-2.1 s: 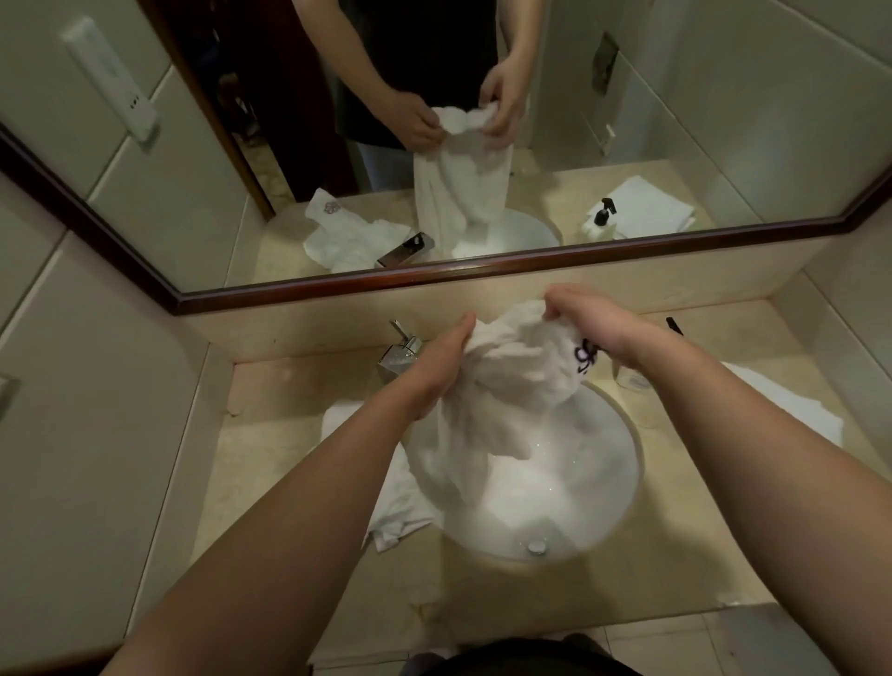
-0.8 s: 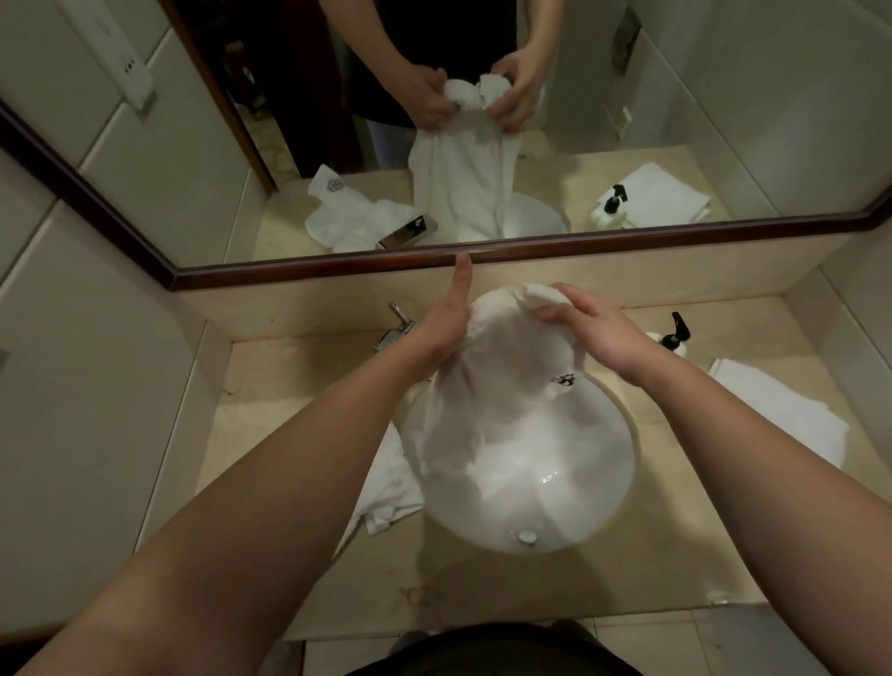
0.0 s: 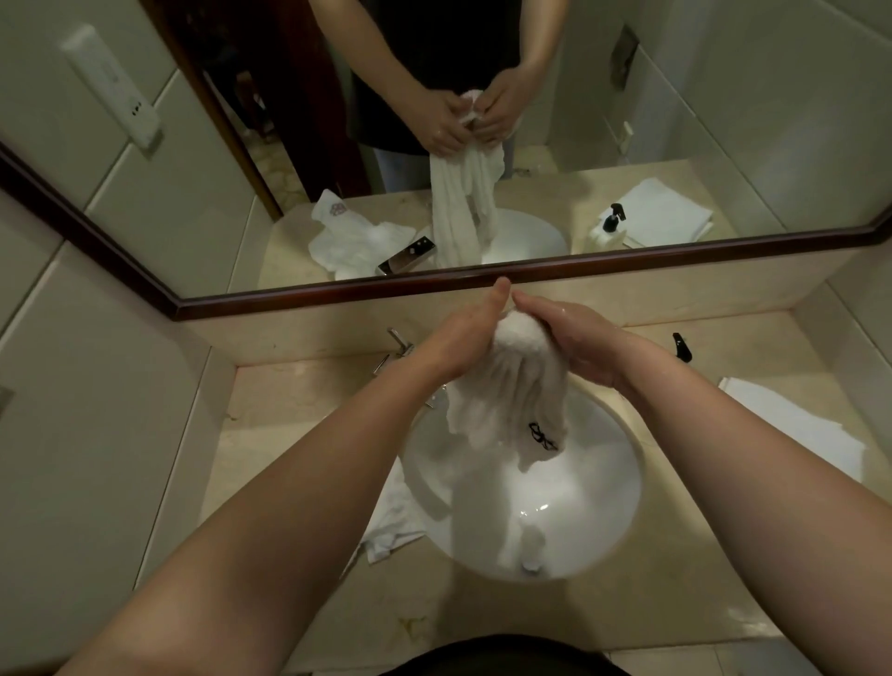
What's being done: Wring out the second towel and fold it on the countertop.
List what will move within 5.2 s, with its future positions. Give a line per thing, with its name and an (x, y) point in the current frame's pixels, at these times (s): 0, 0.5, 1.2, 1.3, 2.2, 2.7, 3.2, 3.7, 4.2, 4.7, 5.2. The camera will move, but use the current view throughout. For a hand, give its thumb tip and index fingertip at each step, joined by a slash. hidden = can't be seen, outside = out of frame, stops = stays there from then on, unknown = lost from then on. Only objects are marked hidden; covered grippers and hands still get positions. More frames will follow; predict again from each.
wet white towel with dark logo: (510, 383) (525, 382) (516, 386) (520, 387) (520, 382) (545, 394) (525, 392) (540, 364) (554, 369) (543, 368) (540, 397)
left hand: (516, 267)/(527, 315) (511, 293)/(517, 351) (536, 283)/(532, 334) (527, 302)/(533, 340) (541, 300)/(544, 325) (551, 345)/(543, 356) (551, 360)/(529, 358) (555, 317)/(545, 313) (561, 285)/(559, 292) (513, 287)/(518, 320) (539, 290)/(535, 323)
right hand: (506, 292)/(486, 322) (560, 294)/(550, 322) (542, 308)/(532, 338) (537, 315)/(528, 344) (527, 309)/(515, 323) (541, 296)/(519, 352) (535, 330)/(532, 354) (567, 287)/(542, 331) (575, 299)/(518, 331) (521, 378)/(516, 360) (537, 327)/(508, 368)

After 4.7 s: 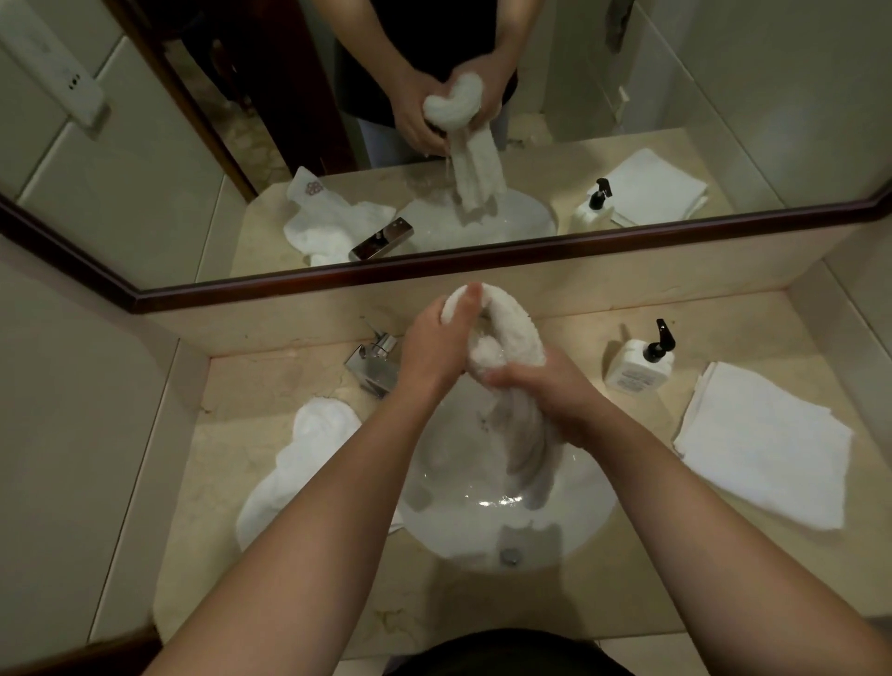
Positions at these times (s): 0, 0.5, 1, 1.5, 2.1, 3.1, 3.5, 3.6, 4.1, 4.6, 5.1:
wet white towel with dark logo: (509, 365) (508, 394) (510, 399) (507, 407) (494, 426) (497, 416) (507, 431) (514, 444) (538, 423) (524, 428) (515, 443)
left hand: (475, 278)/(485, 312) (506, 279)/(507, 313) (507, 300)/(520, 318) (515, 323)/(512, 318) (487, 352)/(475, 359) (495, 351)/(492, 349) (483, 345)/(482, 355) (480, 337)/(484, 355) (501, 318)/(525, 320) (509, 350)/(515, 334) (489, 365)/(497, 355)
right hand: (483, 377)/(480, 356) (502, 321)/(475, 364) (495, 353)/(489, 379) (519, 339)/(482, 393) (474, 376)/(477, 424) (512, 363)/(489, 413) (492, 382)/(491, 424) (490, 395)/(491, 420) (517, 373)/(501, 412) (531, 367)/(508, 426) (510, 381)/(499, 438)

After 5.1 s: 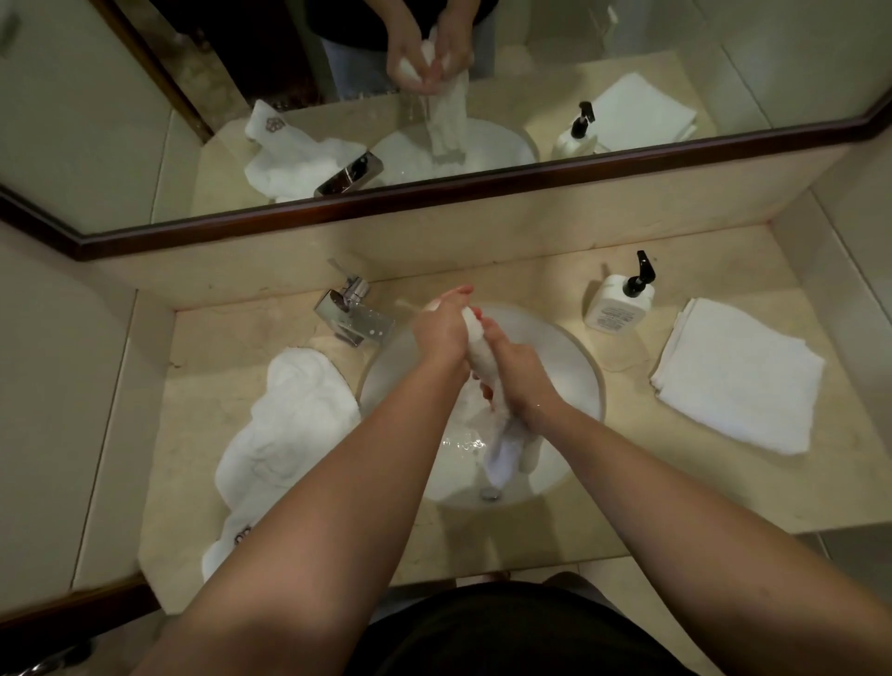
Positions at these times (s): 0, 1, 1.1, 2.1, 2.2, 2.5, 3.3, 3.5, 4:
wet white towel with dark logo: (491, 379) (488, 370) (484, 371) (475, 337) (477, 331) (463, 314) (477, 281) (471, 293) (474, 319)
left hand: (463, 302)/(470, 290) (477, 283)/(489, 269) (467, 293)/(482, 275) (502, 270)/(515, 302) (500, 262)/(515, 292) (451, 233)/(468, 251) (457, 236)/(463, 246) (469, 243)/(476, 246) (474, 276)/(469, 289)
right hand: (483, 315)/(473, 374) (497, 299)/(471, 366) (494, 306)/(471, 376) (478, 238)/(469, 289) (490, 231)/(472, 286) (470, 238)/(427, 309) (487, 295)/(474, 316) (476, 294)/(470, 338) (491, 284)/(466, 317)

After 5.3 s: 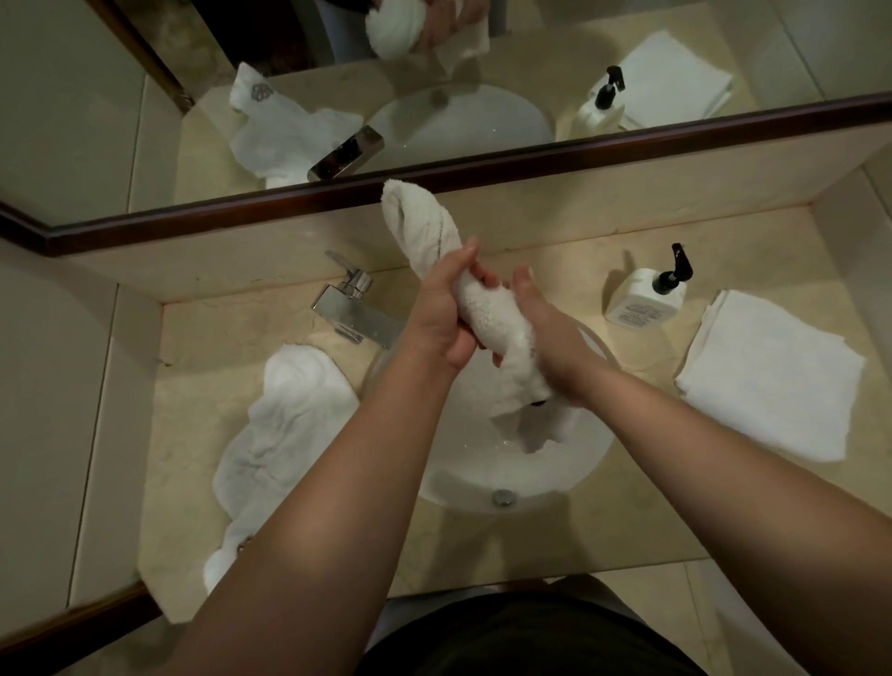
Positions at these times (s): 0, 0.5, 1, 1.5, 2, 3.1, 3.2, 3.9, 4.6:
wet white towel with dark logo: (482, 307) (491, 319) (491, 306) (491, 310) (485, 322) (477, 353) (471, 347) (445, 325) (453, 342)
left hand: (484, 247)/(483, 272) (486, 282)/(487, 299) (499, 257)/(513, 271) (498, 255)/(496, 261) (490, 285)/(484, 303) (479, 312)/(490, 322) (469, 299)/(479, 308) (439, 306)/(448, 319) (457, 307)/(462, 317)
right hand: (517, 268)/(477, 305) (519, 305)/(513, 347) (498, 308)/(488, 314) (523, 269)/(474, 300) (511, 303)/(488, 354) (509, 266)/(490, 325) (499, 271)/(469, 332) (459, 377)/(463, 358) (478, 313)/(454, 350)

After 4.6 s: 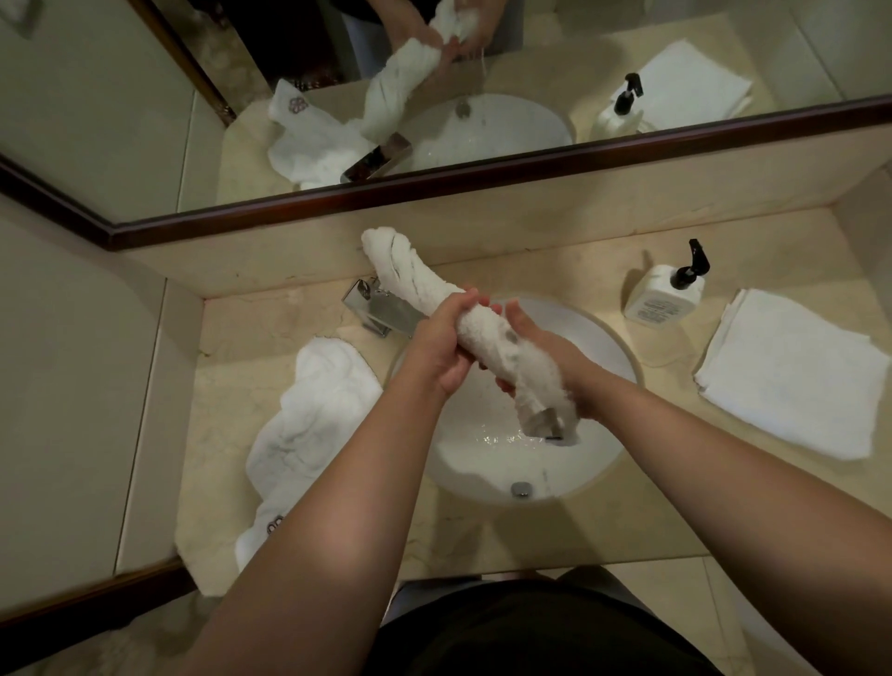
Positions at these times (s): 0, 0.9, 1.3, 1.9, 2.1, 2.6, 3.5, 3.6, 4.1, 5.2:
wet white towel with dark logo: (477, 326) (487, 302) (481, 312) (486, 324) (482, 326) (486, 308) (478, 315) (477, 315) (442, 296) (424, 277)
left hand: (480, 295)/(485, 303) (481, 289)/(481, 281) (496, 274)/(500, 294) (495, 310)/(488, 315) (489, 301)/(484, 310) (481, 278)/(481, 278) (486, 291)/(480, 303) (484, 290)/(477, 307) (482, 277)/(493, 292) (470, 279)/(442, 284)
right hand: (502, 295)/(478, 335) (502, 317)/(492, 349) (507, 284)/(486, 335) (512, 312)/(507, 360) (498, 306)/(499, 351) (503, 320)/(492, 353) (515, 312)/(493, 345) (511, 312)/(489, 337) (497, 297)/(471, 301) (470, 305)/(468, 352)

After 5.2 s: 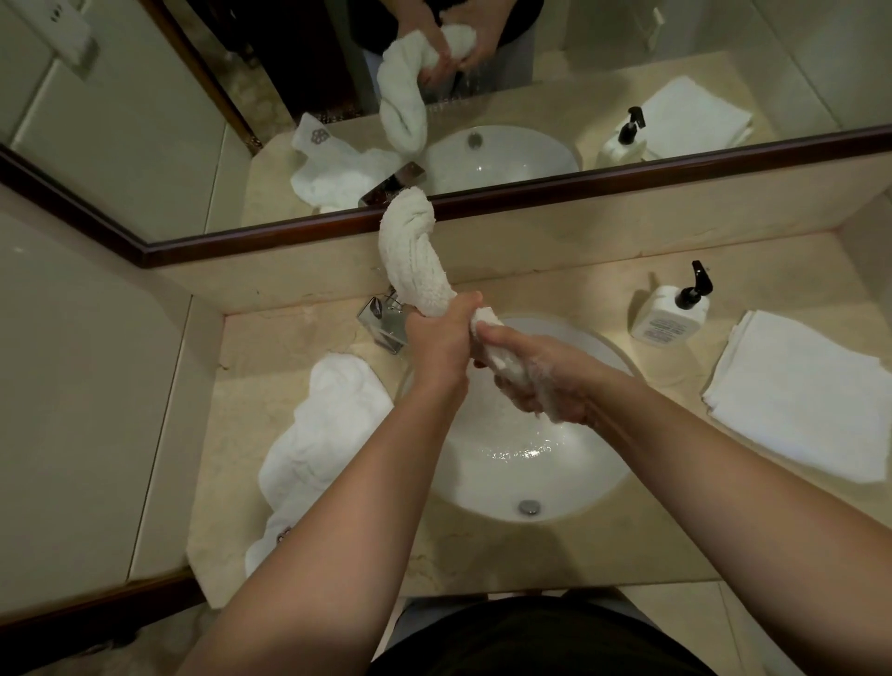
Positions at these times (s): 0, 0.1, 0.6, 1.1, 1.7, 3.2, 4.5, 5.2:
wet white towel with dark logo: (436, 293) (442, 292) (462, 310) (456, 308) (482, 311) (484, 312) (490, 315) (500, 297)
left hand: (480, 296)/(453, 301) (479, 294)/(455, 303) (472, 275)/(487, 290) (488, 281)/(483, 306) (490, 284)/(502, 280) (492, 265)/(503, 283) (464, 252)/(479, 286) (471, 274)/(485, 296)
right hand: (479, 319)/(477, 364) (484, 319)/(480, 364) (490, 312)/(477, 357) (514, 313)/(492, 346) (503, 315)/(500, 367) (521, 283)/(502, 354) (543, 307)/(503, 349) (505, 259)/(498, 267)

